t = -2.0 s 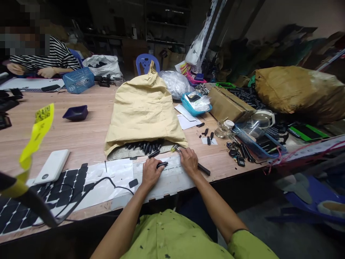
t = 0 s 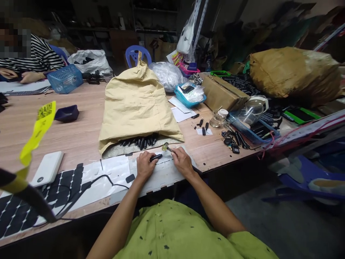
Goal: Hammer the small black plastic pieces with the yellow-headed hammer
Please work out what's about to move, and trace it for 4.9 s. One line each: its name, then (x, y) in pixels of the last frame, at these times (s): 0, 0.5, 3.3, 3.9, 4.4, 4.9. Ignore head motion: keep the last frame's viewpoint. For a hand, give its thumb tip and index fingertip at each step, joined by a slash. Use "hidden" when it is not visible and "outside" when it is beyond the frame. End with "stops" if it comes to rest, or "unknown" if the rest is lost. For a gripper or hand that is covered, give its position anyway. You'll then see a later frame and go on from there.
yellow-headed hammer: (174, 153) (169, 158) (188, 152) (187, 152) stops
small black plastic piece: hidden hidden hidden (142, 145) (145, 152) (156, 160)
left hand: (155, 159)/(156, 156) (155, 159)/(157, 157) (156, 202)/(157, 201) (143, 148)/(141, 143) (146, 153)/(146, 152) (155, 162)/(155, 158)
right hand: (173, 152)/(169, 149) (169, 159)/(164, 155) (179, 144)/(178, 142) stops

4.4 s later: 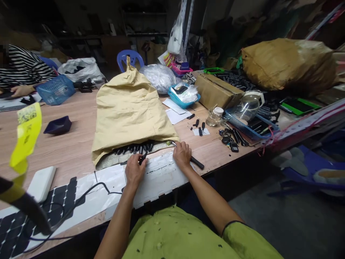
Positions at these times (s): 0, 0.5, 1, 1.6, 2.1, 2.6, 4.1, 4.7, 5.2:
yellow-headed hammer: (184, 153) (184, 153) (173, 162) (163, 169) (184, 155) (182, 154) (181, 154) (174, 157) (169, 163)
small black plastic piece: (142, 158) (155, 165) (157, 164) (157, 162) (158, 164) (173, 207) hidden hidden hidden
small black plastic piece: hidden hidden hidden hidden hidden hidden (146, 157) (155, 163) (157, 162)
left hand: (144, 158)/(144, 157) (153, 167)/(153, 163) (154, 166)/(156, 163) (155, 166)/(156, 162) (156, 168)/(156, 163) (169, 207)/(171, 208) (148, 159)/(148, 156) (155, 166)/(156, 163) (157, 165)/(157, 163)
right hand: (176, 147)/(175, 145) (176, 147)/(175, 144) (173, 162)/(167, 157) (164, 170)/(157, 166) (175, 150)/(172, 147) (172, 150)/(170, 146) (171, 150)/(169, 147) (173, 156)/(167, 151) (169, 164)/(162, 160)

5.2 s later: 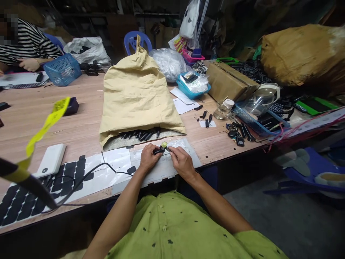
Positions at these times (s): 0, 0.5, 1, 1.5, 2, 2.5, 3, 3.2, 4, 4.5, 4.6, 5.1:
yellow-headed hammer: (172, 151) (187, 146) (187, 145) (185, 144) (184, 145) (185, 146) (171, 152) (166, 155) (184, 143) stops
small black plastic piece: (159, 150) (159, 151) (165, 163) (170, 179) hidden hidden hidden hidden hidden hidden hidden hidden
small black plastic piece: hidden hidden hidden hidden hidden (156, 150) (156, 150) (157, 150) (171, 178) hidden hidden hidden
left hand: (159, 153)/(159, 151) (160, 152)/(160, 151) (166, 164)/(167, 163) (169, 180)/(166, 179) (156, 134)/(154, 134) (156, 151)/(156, 150) (157, 151)/(157, 150) (156, 152)/(157, 151) (169, 179)/(169, 177) (160, 157)/(158, 154) (152, 140)/(151, 138) (152, 135)/(150, 135)
right hand: (171, 153)/(165, 148) (179, 140)/(175, 137) (177, 139)/(175, 136) (176, 140)/(174, 137) (175, 140)/(172, 137) (176, 141)/(172, 138) (170, 153)/(164, 149) (166, 155)/(160, 150) (174, 137)/(172, 135) stops

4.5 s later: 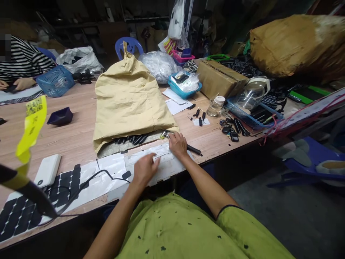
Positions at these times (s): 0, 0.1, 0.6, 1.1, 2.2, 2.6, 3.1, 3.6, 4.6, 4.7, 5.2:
yellow-headed hammer: (180, 142) (180, 143) (179, 142) (180, 142) (163, 155) (180, 142) (178, 140) (177, 140) (177, 146) (176, 145) (182, 144)
small black plastic piece: hidden hidden (142, 137) (149, 153) (151, 153) (153, 153) (173, 181) hidden hidden hidden hidden
left hand: (157, 159)/(156, 156) (149, 142)/(147, 141) (148, 138)/(145, 138) (149, 156)/(149, 152) (151, 155)/(154, 152) (152, 155)/(154, 152) (169, 180)/(172, 180) (165, 196)/(164, 193) (167, 170)/(168, 158) (168, 169)/(168, 157) (174, 168)/(173, 155)
right hand: (170, 139)/(168, 137) (169, 139)/(168, 136) (169, 138)/(167, 135) (171, 138)/(168, 136) (163, 156)/(156, 151) (170, 138)/(166, 135) (169, 136)/(167, 135) (168, 136)/(167, 136) (166, 141)/(164, 140) (167, 141)/(164, 140) (171, 141)/(169, 138)

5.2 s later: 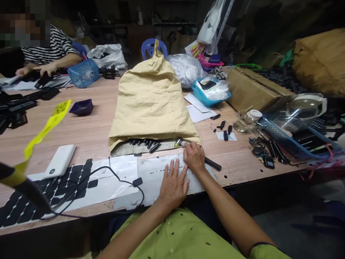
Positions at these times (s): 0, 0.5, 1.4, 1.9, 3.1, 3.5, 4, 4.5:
yellow-headed hammer: (197, 154) (199, 154) (195, 150) (195, 150) (184, 164) (193, 163) (201, 151) (201, 151)
small black plastic piece: (155, 147) (155, 147) (156, 145) (169, 159) (168, 159) (171, 159) (181, 175) (182, 200)
left hand: (186, 180)/(186, 165) (189, 178)/(189, 163) (153, 146)/(152, 145) (166, 159)/(167, 156) (169, 160)/(172, 157) (170, 160)/(172, 157) (176, 176)/(179, 174) (179, 205)/(179, 203)
right hand: (186, 148)/(183, 145) (188, 148)/(186, 145) (183, 144)/(183, 144) (185, 145)/(186, 141) (185, 167)/(177, 157) (189, 158)/(183, 149) (192, 145)/(190, 142) (192, 146)/(189, 142)

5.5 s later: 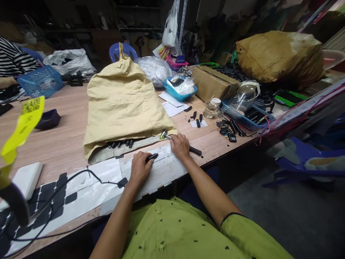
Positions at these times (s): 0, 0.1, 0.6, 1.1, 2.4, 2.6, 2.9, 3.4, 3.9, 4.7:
yellow-headed hammer: (181, 143) (181, 143) (174, 154) (165, 161) (178, 138) (179, 140) (179, 139) (178, 140) (181, 143) (163, 164)
small black plastic piece: (152, 157) (153, 157) (155, 157) (154, 158) (163, 190) hidden hidden hidden hidden hidden
small black plastic piece: hidden hidden hidden hidden hidden hidden hidden (134, 142) (153, 158) (154, 159)
left hand: (150, 159)/(152, 156) (152, 159)/(153, 155) (153, 159)/(155, 156) (154, 160)/(156, 157) (161, 198)/(168, 198) (164, 203)/(169, 202) (139, 148)/(138, 145) (133, 145)/(133, 144) (152, 160)/(153, 158) (153, 161)/(155, 158)
right hand: (171, 140)/(170, 139) (171, 140)/(170, 139) (173, 153)/(168, 151) (166, 163)/(161, 159) (170, 137)/(168, 136) (170, 137)/(168, 136) (170, 137)/(168, 136) (169, 137)/(167, 136) (170, 139)/(168, 139) (164, 164)/(158, 160)

